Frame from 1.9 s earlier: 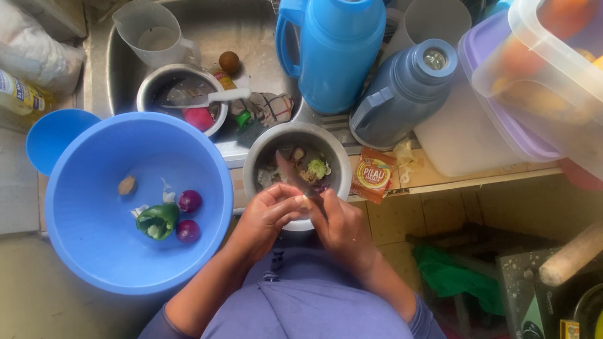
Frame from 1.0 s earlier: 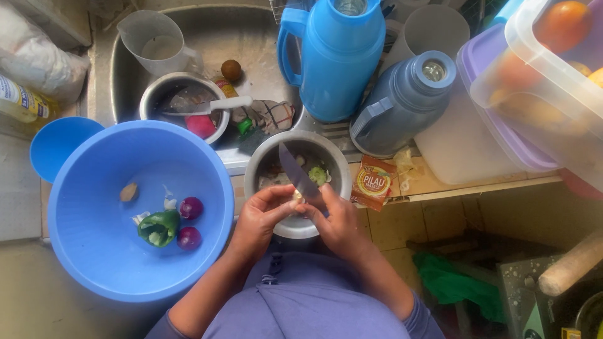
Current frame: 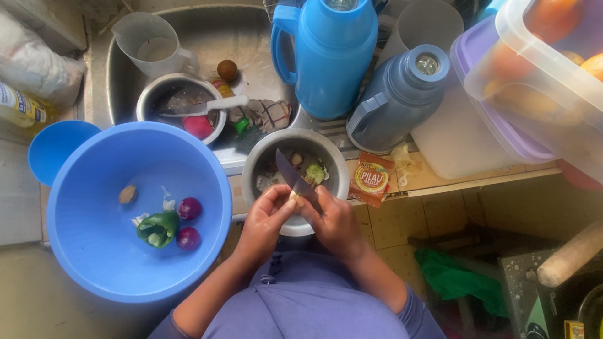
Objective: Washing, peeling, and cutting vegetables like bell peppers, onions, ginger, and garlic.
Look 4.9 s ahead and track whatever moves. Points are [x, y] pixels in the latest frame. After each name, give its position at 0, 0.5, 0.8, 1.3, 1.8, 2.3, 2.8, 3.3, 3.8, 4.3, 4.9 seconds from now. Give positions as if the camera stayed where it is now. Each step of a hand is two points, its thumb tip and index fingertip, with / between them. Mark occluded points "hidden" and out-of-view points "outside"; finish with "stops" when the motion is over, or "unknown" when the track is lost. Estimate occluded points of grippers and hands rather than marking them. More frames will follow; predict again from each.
blue-handled kitchen knife: [296, 180] [305, 173] [323, 164] [303, 173] [298, 180] [300, 178] [312, 164] [294, 170] [287, 178] [305, 171] [320, 159]
garlic clove: [293, 195] [296, 192] [291, 195] [288, 198] [292, 204] [295, 199] [280, 193] [278, 190] [285, 196] [272, 192] [147, 199]
left hand: [294, 201]/[298, 191] [294, 200]/[296, 189] [285, 194]/[290, 188] [282, 198]/[284, 187] [289, 202]/[293, 198] [287, 195]/[293, 194] [271, 189]/[285, 180] [270, 187]/[287, 179] [281, 194]/[291, 187] [266, 185]/[282, 180] [156, 198]/[150, 191]
right hand: [297, 205]/[309, 201] [305, 201]/[299, 201] [321, 190]/[315, 198] [301, 203]/[305, 191] [301, 207]/[298, 207] [305, 204]/[300, 210] [309, 197]/[317, 185] [292, 200]/[300, 192] [288, 203]/[292, 194] [302, 197]/[307, 190] [312, 187]/[323, 181]

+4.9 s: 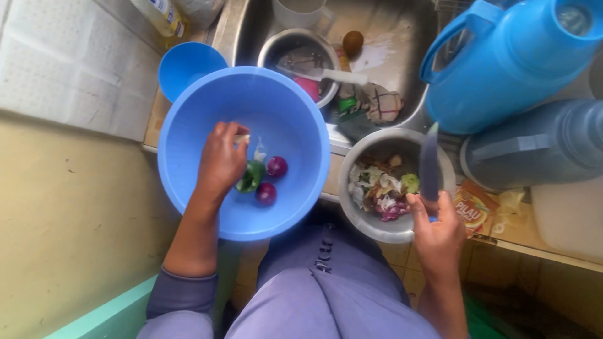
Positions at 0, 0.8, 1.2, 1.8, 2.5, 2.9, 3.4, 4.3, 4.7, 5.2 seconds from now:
blue-handled kitchen knife: [430, 172] [423, 172] [417, 181] [425, 183] [407, 176] [427, 177] [434, 179] [412, 187] [389, 191] [378, 218]
green bell pepper: [251, 176] [248, 100] [273, 135] stops
garlic clove: [242, 139] [246, 156] stops
garlic clove: hidden hidden hidden [257, 159] [257, 159] [257, 159] [257, 159] [282, 155] [372, 206] [384, 218]
piece of white garlic skin: [259, 154] [259, 154] [259, 158] [360, 177] hidden hidden hidden hidden hidden hidden
left hand: [247, 141]/[245, 133] [252, 120]/[236, 106] [259, 164]/[256, 150] [348, 182]/[352, 151] [253, 154]/[247, 139] [249, 134]/[251, 134] [372, 198]/[386, 174] [281, 154]/[283, 148] [364, 200]/[367, 198] [383, 220]/[384, 220]
right hand: [409, 197]/[420, 195] [404, 200]/[412, 194] [401, 205]/[407, 200] [402, 208]/[407, 200] [392, 198]/[402, 192] [401, 198]/[411, 196] [410, 201]/[414, 198] [414, 211]/[409, 207] [377, 220]/[390, 213] [386, 239]/[396, 235]

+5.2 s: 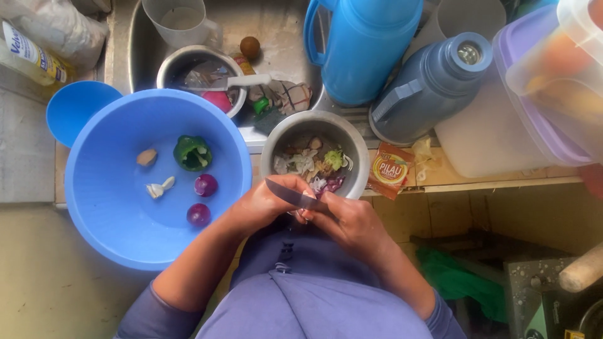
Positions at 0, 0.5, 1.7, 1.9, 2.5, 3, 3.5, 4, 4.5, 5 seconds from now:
blue-handled kitchen knife: [300, 198] [315, 195] [304, 187] [314, 179] [332, 163] [337, 149] [334, 156] [337, 158] [292, 167] [302, 161]
garlic clove: [307, 196] [301, 174] [305, 207] [311, 198] [302, 173] [198, 159] [141, 149] stops
garlic clove: [157, 189] [157, 189] [157, 189] [157, 189] [157, 189] [157, 189] [174, 185] [193, 181] [216, 176] [289, 190]
garlic clove: [152, 192] [152, 192] [152, 192] [152, 192] [152, 192] [152, 192] [170, 190] [191, 188] [217, 185] [274, 185]
left hand: [306, 198]/[310, 198] [293, 171]/[302, 174] [308, 194]/[320, 198] [314, 194]/[323, 200] [292, 170]/[307, 176] [210, 166]/[199, 159] [172, 189]/[169, 181] [175, 187]/[155, 168] [210, 175]/[215, 168] [280, 184]/[282, 179]
right hand: [311, 214]/[321, 207] [312, 222]/[315, 214] [307, 212]/[310, 221] [313, 201]/[310, 208] [327, 191]/[330, 197] [325, 179]/[348, 180] [327, 179]/[342, 179] [331, 181]/[344, 179] [285, 203]/[297, 196] [287, 201]/[292, 189]

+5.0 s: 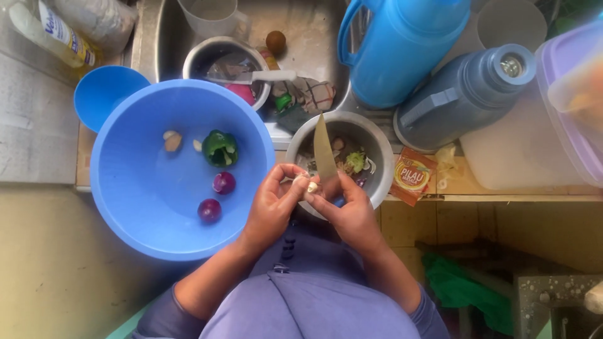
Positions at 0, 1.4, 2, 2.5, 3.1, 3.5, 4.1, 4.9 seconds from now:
blue-handled kitchen knife: [325, 158] [351, 167] [343, 170] [300, 209] [341, 154] [340, 156] [347, 152] [349, 155]
garlic clove: [312, 186] [341, 192] [339, 198] [328, 173] [329, 169] [332, 174] [336, 169] [321, 162]
garlic clove: [298, 181] hidden [323, 207] [316, 178] [315, 176] [318, 177] [324, 177] [313, 172]
left hand: [302, 180]/[303, 175] [334, 193]/[340, 191] [329, 183]/[334, 191] [326, 174]/[334, 170] [321, 173]/[329, 163] [328, 180]/[332, 170] [331, 175]/[333, 164] [318, 166]/[323, 147]
right hand: [309, 197]/[314, 186] [345, 200]/[347, 191] [346, 200]/[357, 193] [317, 225]/[330, 218] [339, 182]/[346, 172] [336, 180]/[346, 175] [341, 176]/[349, 169] [340, 189]/[351, 170]

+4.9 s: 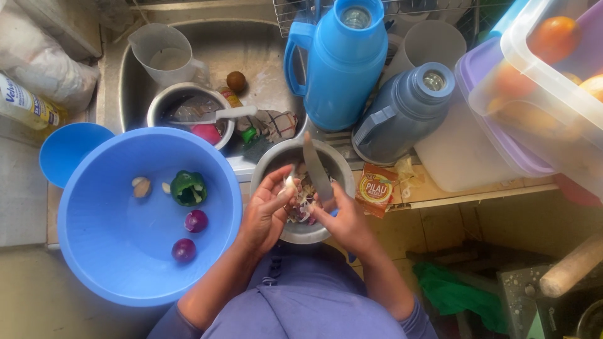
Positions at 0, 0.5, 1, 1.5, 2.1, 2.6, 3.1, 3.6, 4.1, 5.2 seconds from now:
blue-handled kitchen knife: [318, 174] [314, 176] [309, 179] [314, 181] [337, 183] [325, 169] [330, 171] [336, 163] [307, 178] [303, 181]
garlic clove: [289, 185] [305, 202] [305, 204] [306, 201] [299, 196] [297, 188] [300, 191] [299, 192] [304, 196] [300, 199]
garlic clove: [283, 195] [289, 203] [289, 204] hidden hidden hidden [282, 195] [285, 204] [286, 211] hidden
left hand: [288, 189]/[291, 170] [303, 211]/[305, 195] [303, 212]/[306, 198] [303, 205]/[306, 191] [293, 193]/[300, 184] [289, 188]/[294, 181] [295, 191]/[297, 180] [291, 190]/[297, 180] [293, 192]/[304, 189] [294, 193]/[301, 199]
right hand: [313, 208]/[322, 188] [311, 207]/[312, 203] [314, 206]/[307, 208] [313, 200]/[311, 197] [330, 197]/[332, 205] [310, 205]/[315, 192] [313, 197]/[318, 191] [322, 191]/[331, 188] [307, 203]/[321, 193] [305, 208]/[315, 202]

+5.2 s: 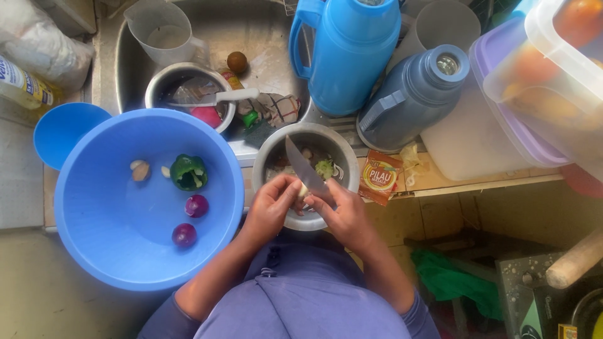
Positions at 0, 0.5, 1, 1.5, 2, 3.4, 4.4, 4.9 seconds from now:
blue-handled kitchen knife: [306, 170] [333, 160] [328, 166] [333, 159] [321, 166] [309, 170] [298, 182] [267, 216]
garlic clove: [302, 189] [297, 185] [268, 180] [153, 187] stops
garlic clove: hidden [284, 203] [236, 200] [185, 196] [299, 185] [307, 195] [301, 194] [299, 177]
left hand: [297, 183]/[304, 189] [291, 179]/[301, 186] [258, 179]/[267, 184] [182, 198]/[180, 177] [294, 184]/[304, 176] [300, 187]/[308, 190] [300, 192]/[309, 186] [291, 180]/[297, 172]
right hand: [308, 199]/[318, 193] [328, 186]/[324, 187] [340, 183]/[340, 201] [322, 188]/[332, 184] [311, 196]/[321, 183] [312, 197]/[316, 192] [312, 202]/[320, 201] [290, 228]/[301, 222]

